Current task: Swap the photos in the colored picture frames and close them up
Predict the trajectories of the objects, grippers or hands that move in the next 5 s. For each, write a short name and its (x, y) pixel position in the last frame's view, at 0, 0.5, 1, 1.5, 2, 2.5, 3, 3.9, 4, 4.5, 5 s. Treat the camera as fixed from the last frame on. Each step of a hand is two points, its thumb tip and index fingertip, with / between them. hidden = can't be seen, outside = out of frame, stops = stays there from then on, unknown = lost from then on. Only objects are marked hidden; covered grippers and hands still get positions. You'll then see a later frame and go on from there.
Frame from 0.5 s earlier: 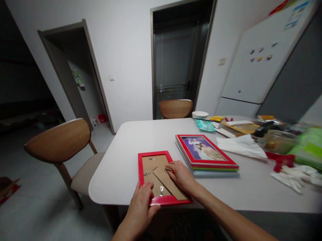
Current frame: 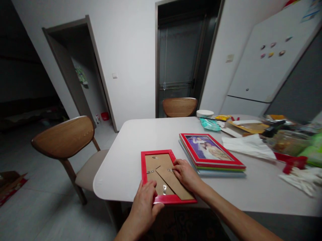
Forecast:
red picture frame (couple in red dress and dark suit): (165, 174) (167, 176) (165, 176) (160, 163) (160, 175) (208, 138) (222, 134) (165, 127) (162, 133) stops
wedding photo print with white back: hidden hidden hidden hidden (162, 173) (189, 149) (211, 144) (162, 136) stops
red picture frame (purple-background photo): (209, 149) (209, 149) (209, 149) (209, 149) (209, 149) (209, 149) (209, 149) (164, 144) (157, 142) stops
lime green picture frame: (217, 169) (217, 169) (217, 169) (217, 169) (217, 169) (217, 169) (217, 169) (164, 151) (158, 154) stops
pale blue picture frame: (219, 174) (219, 174) (219, 174) (219, 174) (219, 174) (219, 174) (219, 174) (165, 153) (156, 160) stops
left hand: (160, 204)/(159, 186) (162, 210)/(161, 188) (169, 219)/(167, 196) (163, 183)/(161, 176) (149, 196)/(142, 177) (174, 175)/(165, 157) (206, 174)/(194, 152) (148, 158)/(145, 142) (145, 153)/(141, 140) (183, 139)/(162, 117) (153, 125)/(164, 143)
right hand: (174, 169)/(172, 174) (157, 157)/(157, 160) (159, 153)/(160, 154) (168, 166)/(165, 162) (175, 165)/(175, 158) (202, 148)/(202, 136) (225, 144)/(218, 141) (175, 138)/(175, 134) (176, 135)/(177, 129) (174, 136)/(175, 116) (176, 124)/(178, 142)

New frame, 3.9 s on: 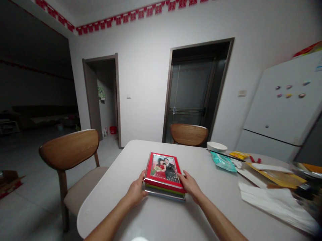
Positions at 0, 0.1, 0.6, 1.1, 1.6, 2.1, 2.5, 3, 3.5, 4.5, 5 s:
red picture frame (couple in red dress and dark suit): (165, 169) (159, 179) (159, 179) (159, 179) (160, 175) (166, 217) outside outside outside outside outside
red picture frame (purple-background photo): (164, 185) (159, 171) stops
lime green picture frame: (164, 190) (150, 202) stops
pale blue picture frame: (164, 196) (150, 206) stops
left hand: (146, 192)/(145, 171) (143, 185)/(142, 168) (183, 190)/(165, 152) (154, 158)/(165, 182) (150, 180)/(154, 190) (163, 235)/(164, 214) outside outside outside/(145, 215) (144, 238)/(145, 216) (143, 240)/(145, 215)
right hand: (180, 173)/(180, 168) (181, 170)/(183, 163) (174, 181)/(179, 153) (181, 161)/(180, 184) (163, 187)/(163, 181) (191, 198)/(188, 183) (192, 236)/(189, 212) (187, 234)/(181, 218) (182, 227)/(176, 218) (151, 222)/(150, 224) outside

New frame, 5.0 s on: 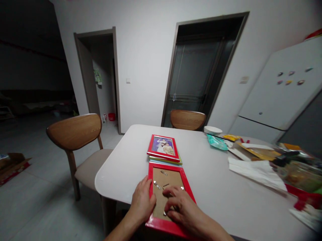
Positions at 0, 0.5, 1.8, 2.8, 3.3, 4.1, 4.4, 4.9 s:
red picture frame (couple in red dress and dark suit): (171, 196) (170, 195) (182, 196) (179, 197) (180, 196) (178, 197) stops
brown backing board with metal clips: (170, 193) (170, 194) (127, 180) stops
wedding photo print with white back: hidden hidden (175, 190) (150, 190) (149, 182) (188, 196) (179, 196) (176, 197)
left hand: (152, 193)/(152, 179) (153, 193)/(151, 179) (164, 205)/(159, 176) (138, 204)/(139, 185) (146, 201)/(155, 187) (164, 212)/(160, 189) outside/(169, 204) (165, 236)/(163, 203)
right hand: (172, 214)/(167, 215) (174, 201)/(169, 189) (187, 176)/(190, 163) (191, 185)/(190, 178) (163, 178)/(161, 168) (194, 180)/(185, 176) (186, 180)/(179, 174) (183, 181)/(183, 174)

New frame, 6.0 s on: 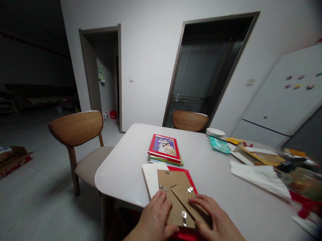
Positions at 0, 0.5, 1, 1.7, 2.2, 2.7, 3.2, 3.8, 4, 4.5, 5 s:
red picture frame (couple in red dress and dark suit): (181, 201) (181, 201) (181, 201) (181, 201) (175, 198) (173, 193) (173, 192) (172, 191) (172, 191) stops
brown backing board with metal clips: (179, 196) (186, 191) (192, 191) (180, 194) (176, 196) (174, 191) (174, 190) (173, 190) (172, 191) (170, 187) (169, 193)
wedding photo print with white back: (153, 177) (158, 185) (168, 187) hidden hidden hidden hidden hidden hidden hidden hidden
left hand: (175, 233)/(172, 205) (159, 200)/(150, 178) (168, 216)/(170, 191) (165, 212)/(163, 191) outside/(167, 204) (168, 236)/(165, 216) (166, 230)/(163, 214) (165, 231)/(164, 212) (165, 232)/(164, 213) (164, 229)/(162, 215) (163, 234)/(162, 216)
right hand: (200, 221)/(186, 202) (206, 213)/(197, 195) (213, 211)/(205, 195) (196, 220)/(187, 202) (193, 224)/(182, 207) (178, 221)/(170, 210) (175, 231)/(168, 217) (182, 190)/(180, 190) (182, 191)/(179, 188) (159, 186)/(156, 190) (164, 168)/(166, 171)

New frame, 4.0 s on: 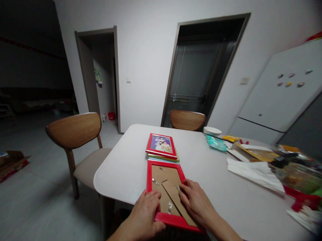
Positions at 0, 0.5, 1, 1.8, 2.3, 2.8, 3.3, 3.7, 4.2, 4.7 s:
red picture frame (couple in red dress and dark suit): (169, 190) (166, 189) (167, 191) (175, 200) (175, 198) (186, 182) (221, 185) (213, 181) (214, 184) (214, 184)
brown backing board with metal clips: (168, 189) (166, 187) (167, 193) (172, 199) (171, 194) hidden hidden hidden hidden hidden
wedding photo print with white back: hidden hidden hidden hidden hidden hidden (220, 184) (212, 181) (214, 183) (214, 183)
red picture frame (purple-background photo): (162, 145) (162, 145) (162, 145) (162, 145) (162, 145) (162, 145) (162, 145) (162, 145) (164, 146) (176, 163)
left hand: (164, 230)/(162, 212) (162, 228)/(161, 214) (161, 233)/(161, 215) outside/(168, 209) (180, 219)/(182, 216) (190, 192)/(183, 181) (209, 205)/(205, 186) (174, 173)/(172, 159) (157, 160)/(157, 152) (173, 164)/(168, 151)
right hand: (180, 190)/(177, 187) (157, 185)/(154, 190) (162, 168)/(164, 171) (165, 169)/(167, 172) (169, 167)/(168, 169) (189, 186)/(182, 179) (229, 179)/(227, 175) (209, 168)/(209, 165) (175, 152)/(176, 158) (186, 185)/(185, 168)

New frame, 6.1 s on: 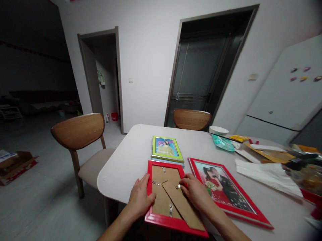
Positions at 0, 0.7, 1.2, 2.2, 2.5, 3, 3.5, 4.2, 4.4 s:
brown backing board with metal clips: (171, 193) (169, 194) (170, 194) (169, 192) (168, 186) (132, 182) (129, 182) stops
left hand: (152, 194)/(151, 173) (152, 192)/(149, 174) (152, 192)/(150, 175) (152, 193)/(150, 176) (156, 182)/(155, 178) (124, 172)/(124, 175) (142, 191)/(143, 176) (163, 212)/(163, 190) (170, 216)/(165, 187)
right hand: (182, 184)/(179, 185) (164, 171)/(162, 169) (156, 179)/(156, 180) (174, 196)/(169, 187) (173, 191)/(168, 181) (186, 188)/(185, 179) (183, 184)/(183, 183) (189, 185)/(186, 173) (190, 181)/(190, 167)

